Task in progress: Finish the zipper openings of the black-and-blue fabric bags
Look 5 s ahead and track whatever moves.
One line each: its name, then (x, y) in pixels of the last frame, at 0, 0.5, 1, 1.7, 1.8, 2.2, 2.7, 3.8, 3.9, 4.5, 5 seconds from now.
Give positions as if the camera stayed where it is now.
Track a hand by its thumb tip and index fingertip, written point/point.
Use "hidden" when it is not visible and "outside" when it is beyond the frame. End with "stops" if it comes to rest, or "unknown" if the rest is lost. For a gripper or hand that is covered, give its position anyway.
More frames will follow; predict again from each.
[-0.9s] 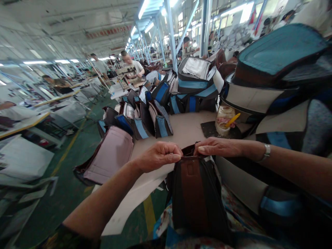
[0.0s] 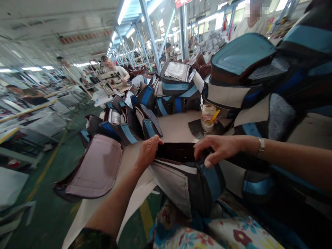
black bag with blue flap and blue and brown side stripes: (188, 178) (191, 184) (191, 185) (191, 186) (191, 186) (192, 187) (195, 188) (179, 184) (178, 200) (181, 200) (181, 194)
left hand: (158, 137)/(162, 145) (209, 181)/(203, 175) (205, 177)/(203, 177) (201, 172)/(204, 176) (201, 171)/(206, 175) (208, 169)/(201, 178) (206, 173)/(197, 179) (179, 178)/(178, 163) (180, 184)/(180, 168) (185, 165)/(183, 164) (185, 160)/(180, 162)
right hand: (206, 166)/(200, 162) (214, 187)/(209, 172) (210, 176)/(210, 172) (209, 171)/(208, 170) (210, 170)/(208, 171) (220, 177)/(210, 176) (212, 173)/(215, 179) unknown

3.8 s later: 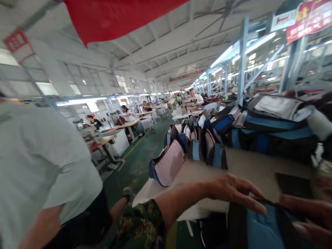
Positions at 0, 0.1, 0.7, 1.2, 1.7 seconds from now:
black bag with blue flap and blue and brown side stripes: (265, 227) (264, 240) (276, 240) (274, 237) (273, 239)
left hand: (269, 217)/(265, 204) (275, 223)/(271, 210) (289, 208)/(283, 206) (288, 204)/(275, 202) (275, 199)/(271, 206)

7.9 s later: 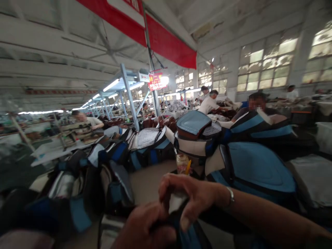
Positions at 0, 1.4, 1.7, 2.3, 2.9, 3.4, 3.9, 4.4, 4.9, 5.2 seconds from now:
black striped bag with silver and floral lining panels: (179, 225) outside outside outside outside outside outside outside outside outside
right hand: (187, 240)/(164, 199) outside/(173, 242) (170, 248)/(174, 243) (172, 240)/(172, 245) outside (180, 247)/(182, 242) outside outside/(163, 240) outside/(166, 240) outside/(168, 241)

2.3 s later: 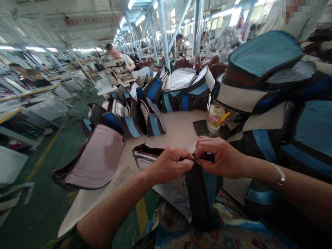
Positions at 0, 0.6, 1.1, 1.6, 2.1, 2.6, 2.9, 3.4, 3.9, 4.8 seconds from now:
black striped bag with silver and floral lining panels: (184, 187) (186, 192) (211, 205) (196, 208) (196, 206) (199, 205) (200, 206) (201, 205) (201, 206) (204, 207)
left hand: (192, 165)/(192, 171) (204, 181)/(197, 186) (190, 169)/(184, 178) (185, 175)/(191, 167) (197, 172)/(196, 170) (195, 173)/(196, 171) (196, 173)/(195, 171) (200, 170)/(195, 173) (192, 166)/(194, 173) (198, 173)/(191, 180)
right hand: (200, 160)/(201, 163) (216, 172)/(206, 172) (218, 169)/(215, 165) (201, 172)/(199, 169) (201, 168)/(197, 158) (201, 172)/(198, 159) (202, 168)/(199, 160) (202, 167)/(200, 165) (203, 166)/(202, 170) (207, 175)/(208, 177)

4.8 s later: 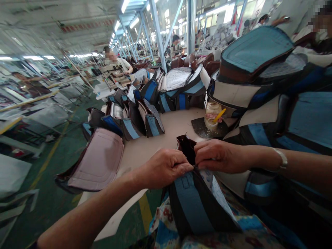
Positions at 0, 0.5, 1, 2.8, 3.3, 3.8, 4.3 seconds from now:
black striped bag with silver and floral lining panels: (198, 199) (199, 201) (198, 200) (210, 138) (197, 143) (213, 159) (206, 181)
left hand: (192, 168)/(186, 176) (181, 168)/(180, 173) (185, 173)/(180, 176) unknown
right hand: (200, 169)/(202, 171) (191, 169)/(203, 169) (189, 169)/(193, 174) (181, 145)/(167, 133) (208, 146)/(199, 143) (217, 161)/(206, 148) (211, 154)/(208, 152)

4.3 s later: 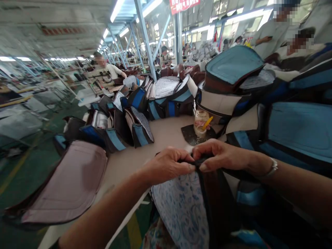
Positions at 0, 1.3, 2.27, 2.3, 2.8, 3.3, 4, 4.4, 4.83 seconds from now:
black striped bag with silver and floral lining panels: (197, 204) (195, 206) (194, 209) (194, 209) (193, 211) (196, 214) (195, 214) (196, 208) (172, 225)
left hand: (195, 170)/(194, 172) (189, 166)/(185, 171) (188, 168)/(189, 175) (187, 168)/(189, 175) (188, 161)/(191, 170) (200, 173)/(188, 180) (187, 165)/(178, 178) (186, 163)/(180, 169) (155, 191)/(159, 179)
right hand: (201, 171)/(198, 168) (197, 163)/(196, 166) (199, 169)/(196, 169) (198, 168)/(196, 169) (202, 167)/(196, 171) (206, 169)/(201, 172) (195, 171)/(205, 174) (182, 160)/(193, 163) (174, 177)/(174, 176)

